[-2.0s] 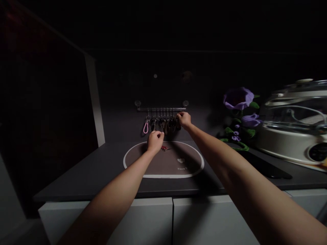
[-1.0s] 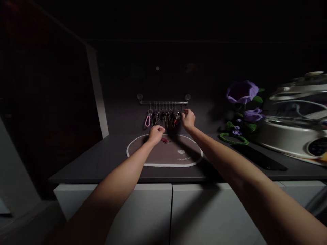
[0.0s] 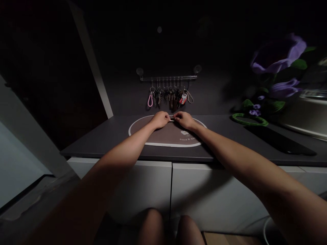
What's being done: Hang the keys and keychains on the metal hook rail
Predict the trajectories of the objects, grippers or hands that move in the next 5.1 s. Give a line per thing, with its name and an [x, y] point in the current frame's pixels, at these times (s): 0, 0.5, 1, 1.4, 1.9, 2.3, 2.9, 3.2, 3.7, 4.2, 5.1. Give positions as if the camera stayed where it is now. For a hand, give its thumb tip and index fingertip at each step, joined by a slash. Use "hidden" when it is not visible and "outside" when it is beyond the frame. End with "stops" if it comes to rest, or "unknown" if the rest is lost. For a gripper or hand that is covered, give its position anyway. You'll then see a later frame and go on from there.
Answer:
keychain with red key: [172, 118] [172, 116] [173, 115] [176, 114] [188, 105] [197, 89] [194, 91] [194, 95] [193, 91] stops
left hand: [170, 120]/[169, 121] [170, 111]/[171, 112] [171, 108]/[170, 108] [173, 108]/[173, 108] [171, 111]/[172, 112] [171, 114]/[173, 115] [171, 114]/[172, 115] [170, 114]/[171, 114] [175, 110]/[169, 93] [168, 135]/[154, 105] unknown
right hand: [175, 119]/[173, 117] [175, 110]/[172, 110] [172, 111]/[174, 110] [175, 109]/[176, 110] [189, 99]/[190, 101] [196, 83]/[198, 86] [193, 85]/[194, 88] [193, 91]/[196, 90] [193, 100]/[196, 93] [185, 133]/[199, 104] [190, 96]/[202, 88]

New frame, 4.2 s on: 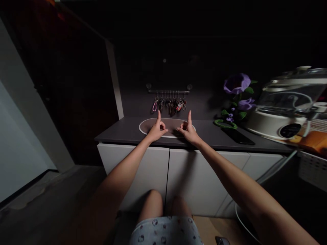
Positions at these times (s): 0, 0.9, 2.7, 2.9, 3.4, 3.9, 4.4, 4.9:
keychain with red key: [185, 103] [185, 103] hidden [176, 110] [182, 123] stops
keychain with pink loop strap: [155, 105] [155, 105] hidden [161, 115] [158, 122] [157, 122] stops
keychain with gray cord loop: [183, 105] hidden hidden [178, 120] [178, 123] stops
bunch of assorted keys and keychains: [172, 105] [172, 105] hidden [170, 119] [164, 125] stops
right hand: [178, 128]/[187, 111] [183, 105]/[192, 100] unknown

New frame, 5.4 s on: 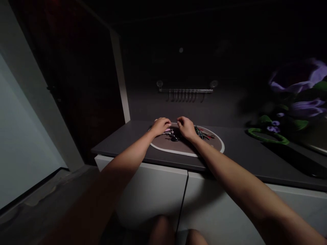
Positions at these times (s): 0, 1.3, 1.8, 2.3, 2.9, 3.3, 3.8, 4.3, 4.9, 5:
keychain with pink loop strap: [168, 131] [169, 122] [170, 120] [170, 122] [169, 128] [168, 128] [165, 111] [165, 105] [165, 109] [166, 109]
left hand: [170, 124]/[171, 124] [168, 118]/[169, 118] [170, 117]/[171, 117] [169, 119]/[169, 121] [171, 118]/[171, 120] [170, 116]/[170, 119] [156, 115]/[158, 117] stops
right hand: [178, 121]/[176, 120] [173, 122]/[173, 121] [174, 120]/[173, 120] [177, 117]/[177, 118] [175, 117]/[174, 117] [173, 118]/[174, 120] [171, 100]/[172, 102] [172, 97]/[170, 98] [170, 103]/[170, 102] [170, 104]/[171, 103]

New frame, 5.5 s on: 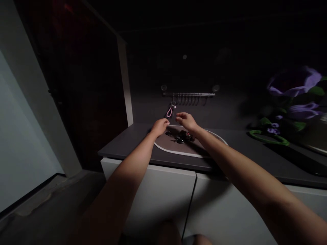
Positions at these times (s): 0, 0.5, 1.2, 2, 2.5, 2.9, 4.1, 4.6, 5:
small set of black-headed keys: [169, 132] [169, 132] [172, 134] [173, 128] [173, 128] [175, 124] [176, 106] [176, 107] [176, 109]
left hand: [168, 123]/[170, 124] [170, 132]/[171, 132] [171, 130]/[172, 130] [173, 123]/[173, 123] [174, 123]/[173, 122] [174, 121]/[174, 121] [170, 125]/[171, 126] stops
right hand: [176, 118]/[176, 115] [176, 131]/[174, 131] [175, 133]/[173, 132] [175, 125]/[174, 124] [174, 124]/[174, 125] [176, 123]/[177, 123] [178, 103]/[178, 103] stops

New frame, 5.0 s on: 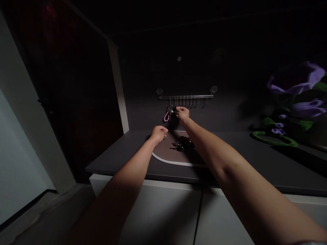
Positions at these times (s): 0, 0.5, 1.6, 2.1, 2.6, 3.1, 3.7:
keys on a silver ring: hidden [179, 145] [179, 145] [177, 141] [177, 137] [176, 134] [179, 133]
left hand: [168, 131]/[168, 132] [170, 131]/[170, 131] [178, 143]/[177, 142] [176, 136]/[174, 137] [176, 131]/[173, 132] [175, 127]/[173, 129] [178, 128]/[176, 129]
right hand: [176, 108]/[176, 108] [177, 114]/[178, 113] [182, 136]/[180, 136] [182, 136]/[179, 136] [180, 136]/[177, 134] [178, 132]/[175, 131] [179, 129]/[179, 130]

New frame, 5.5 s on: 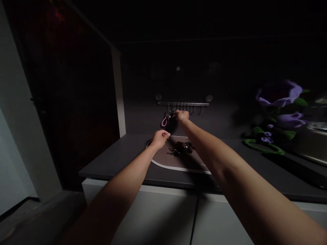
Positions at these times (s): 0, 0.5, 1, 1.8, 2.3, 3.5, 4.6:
dark keys on a key ring: [178, 148] [178, 148] [178, 148] [178, 148] [178, 148] [178, 146] [177, 136]
left hand: [170, 134]/[170, 136] [168, 134]/[168, 136] [170, 136]/[169, 135] [173, 147]/[174, 145] [173, 146]/[176, 146] [175, 145]/[174, 147] [176, 135]/[173, 136]
right hand: [176, 111]/[175, 112] [177, 112]/[176, 113] [178, 113]/[178, 112] [180, 144]/[178, 144] [181, 145]/[178, 143] [182, 144]/[179, 142] [180, 138]/[179, 135]

